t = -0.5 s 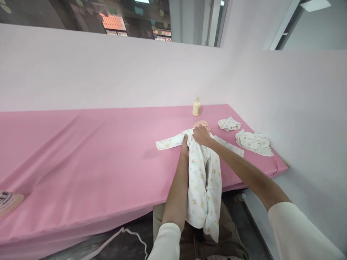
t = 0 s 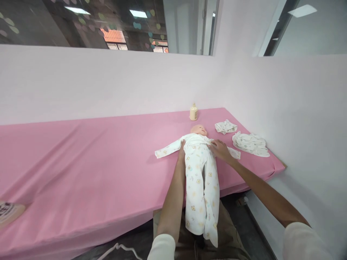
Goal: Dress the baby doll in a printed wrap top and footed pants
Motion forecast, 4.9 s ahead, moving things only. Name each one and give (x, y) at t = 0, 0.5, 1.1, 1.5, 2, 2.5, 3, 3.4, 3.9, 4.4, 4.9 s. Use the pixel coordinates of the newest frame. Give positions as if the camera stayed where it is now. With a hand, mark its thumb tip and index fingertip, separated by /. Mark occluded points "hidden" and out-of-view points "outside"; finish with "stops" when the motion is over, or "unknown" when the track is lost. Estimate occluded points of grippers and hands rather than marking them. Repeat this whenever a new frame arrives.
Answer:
white printed wrap top: (197, 140) (201, 142) (203, 147) (199, 151) (199, 152) (201, 150) (203, 151) (201, 154) stops
white printed footed pants: (202, 186) (203, 196) stops
left hand: (187, 142)/(191, 142) (189, 147)/(186, 146) (193, 156)/(191, 160) (184, 163)/(184, 160) (183, 167)/(185, 170) (197, 165)/(198, 165) (201, 172)/(204, 166) (184, 170)/(187, 171) (175, 178)/(174, 171) stops
right hand: (210, 145)/(210, 145) (219, 144)/(217, 146) (217, 154)/(214, 158) (213, 165)/(210, 161) (217, 168)/(215, 172) (209, 166)/(204, 168) (207, 174)/(203, 175) (220, 177)/(220, 170) (218, 181)/(216, 175) stops

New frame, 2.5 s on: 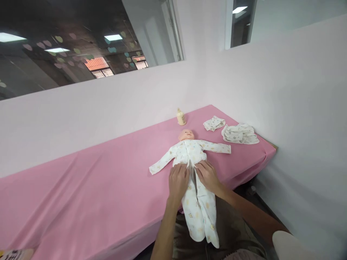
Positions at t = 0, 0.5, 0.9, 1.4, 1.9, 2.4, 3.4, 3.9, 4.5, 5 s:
left hand: (186, 169)/(188, 169) (191, 175)/(194, 168) (174, 178)/(178, 178) (170, 187)/(169, 180) (169, 188)/(171, 181) (169, 186)/(170, 181) stops
right hand: (198, 168)/(194, 170) (197, 176)/(194, 178) (212, 175)/(213, 168) (212, 180)/(210, 174) stops

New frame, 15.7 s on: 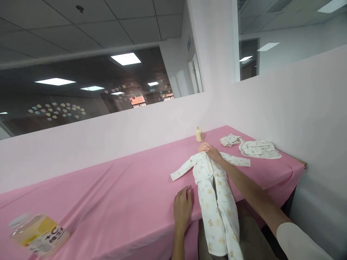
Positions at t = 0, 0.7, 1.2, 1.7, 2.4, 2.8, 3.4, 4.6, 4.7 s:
white printed wrap top: (208, 165) (207, 165) (209, 165) (208, 165) (208, 165) (208, 165) (208, 165) (221, 160) (222, 161)
left hand: (190, 190)/(190, 188) (189, 191)/(190, 187) (189, 191)/(190, 187) (189, 191)/(190, 188) (189, 191)/(190, 188) (189, 191)/(190, 188) (189, 191)/(190, 188) (201, 161)/(200, 158) (190, 158)/(190, 156)
right hand: (208, 153)/(206, 152) (209, 156)/(208, 155) (209, 156)/(208, 156) (209, 157)/(209, 158) (208, 157)/(212, 156) (213, 160)/(214, 163) (211, 162)/(212, 163) (244, 153)/(249, 155) (245, 153)/(250, 156)

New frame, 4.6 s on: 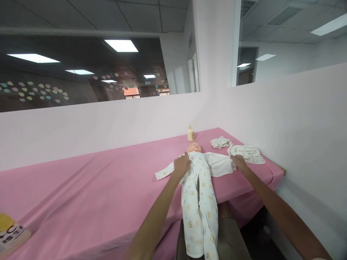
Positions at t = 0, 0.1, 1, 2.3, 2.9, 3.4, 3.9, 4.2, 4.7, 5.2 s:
white printed wrap top: (209, 162) (209, 163) (196, 161) (183, 174) (180, 176) (174, 179) (215, 163) (218, 163) (223, 165) (220, 166)
left hand: (188, 162)/(188, 159) (178, 158)/(178, 156) (169, 164)/(167, 166) (164, 170)/(164, 174) (163, 170)/(163, 174) (166, 168)/(169, 168) (166, 160)/(167, 159) (209, 157)/(210, 152) (207, 159)/(208, 156) (221, 161)/(222, 161)
right hand: (231, 157)/(235, 160) (232, 157)/(236, 161) (180, 165)/(178, 162) (176, 166)/(175, 163) (178, 161)/(176, 158) (168, 169)/(168, 164) (228, 154)/(228, 155) (232, 161)/(231, 164) (255, 151)/(255, 153) (224, 158)/(224, 159)

